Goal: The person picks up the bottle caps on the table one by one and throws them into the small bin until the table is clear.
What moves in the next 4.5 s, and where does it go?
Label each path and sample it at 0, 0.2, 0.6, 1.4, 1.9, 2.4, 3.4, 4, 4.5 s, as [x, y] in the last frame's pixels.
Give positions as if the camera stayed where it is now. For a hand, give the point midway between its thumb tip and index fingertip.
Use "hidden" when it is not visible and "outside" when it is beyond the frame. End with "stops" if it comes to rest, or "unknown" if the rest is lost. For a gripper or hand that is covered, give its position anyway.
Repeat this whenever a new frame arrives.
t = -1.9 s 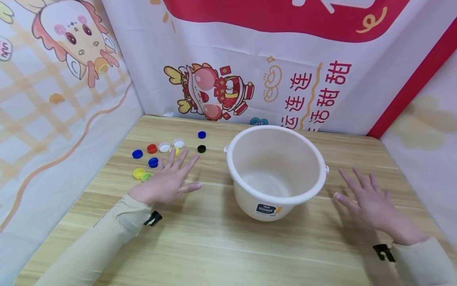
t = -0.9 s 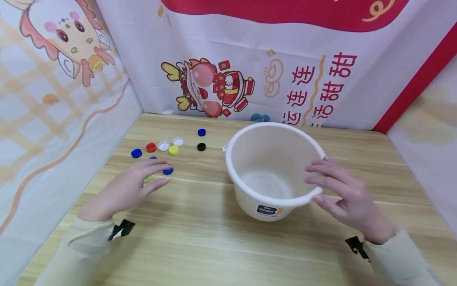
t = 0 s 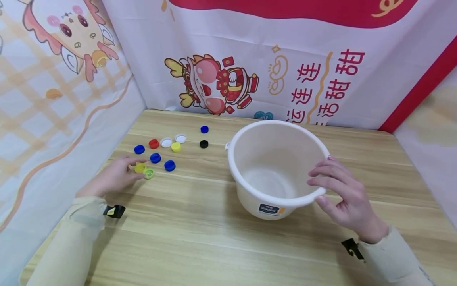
yellow bottle cap: [140, 168] [140, 168] [140, 167] [162, 147] [214, 146] [253, 147] hidden hidden hidden
left hand: [143, 168] [140, 168] [141, 168] [163, 149] [213, 147] [252, 150] [252, 151] [206, 147] [160, 161]

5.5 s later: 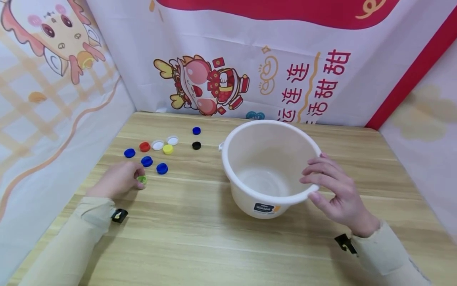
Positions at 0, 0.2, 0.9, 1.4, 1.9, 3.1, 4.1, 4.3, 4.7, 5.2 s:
light green bottle cap: [141, 180] [142, 180] [142, 180] [142, 180] [141, 177] [265, 125] [284, 186] stops
left hand: [142, 182] [143, 182] [142, 184] [142, 183] [143, 179] [262, 131] [257, 131] [243, 128] [202, 133] [166, 159]

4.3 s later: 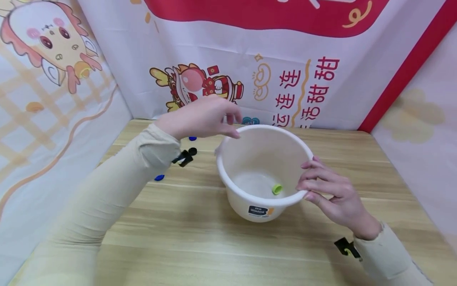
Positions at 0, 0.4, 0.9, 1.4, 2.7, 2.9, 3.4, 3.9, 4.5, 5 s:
blue bottle cap: [159, 177] [159, 177] [159, 177] [160, 174] [161, 174] [161, 174] [163, 173] [181, 131] [232, 122] [243, 135]
left hand: [236, 133] [198, 139] [162, 165] [160, 174] [160, 178] [161, 177] [164, 173] [182, 134] [233, 127] [242, 140]

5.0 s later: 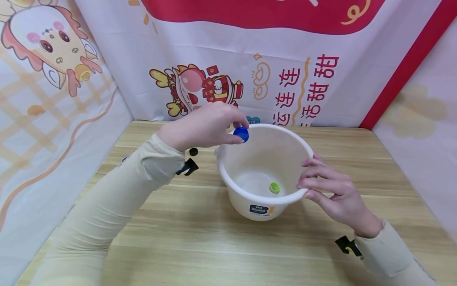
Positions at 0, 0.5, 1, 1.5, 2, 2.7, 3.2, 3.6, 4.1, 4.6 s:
blue bottle cap: [241, 134] [257, 193] stops
blue bottle cap: [144, 168] [144, 168] [144, 168] [144, 168] [146, 168] [146, 166] [147, 166] [146, 166] [146, 166] [142, 154]
left hand: [242, 139] [243, 139] [211, 134] [169, 146] [146, 165] [147, 169] [147, 170] [146, 171] [146, 170] [144, 155]

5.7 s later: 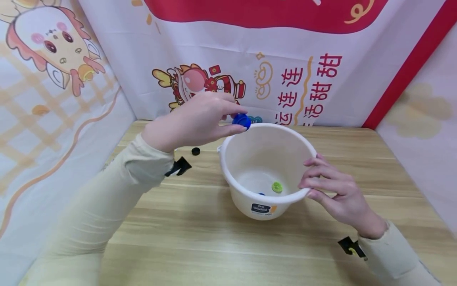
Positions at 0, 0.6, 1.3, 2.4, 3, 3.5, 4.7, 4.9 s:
blue bottle cap: [241, 122] [257, 127] [266, 186] stops
left hand: [243, 124] [258, 130] [256, 134] [156, 138] [134, 159] [133, 163] [132, 166] [132, 160]

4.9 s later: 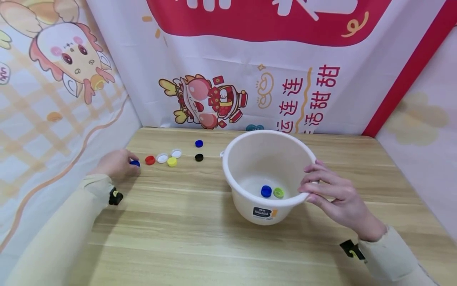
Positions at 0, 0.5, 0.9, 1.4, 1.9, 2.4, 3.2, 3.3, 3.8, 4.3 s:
blue bottle cap: [135, 164] [163, 132] [188, 130] [227, 134] [253, 144] [257, 146] [255, 191] stops
left hand: [138, 164] [166, 136] [191, 134] [230, 139] [255, 149] [260, 152] [231, 140] [214, 136] [165, 145] [152, 159]

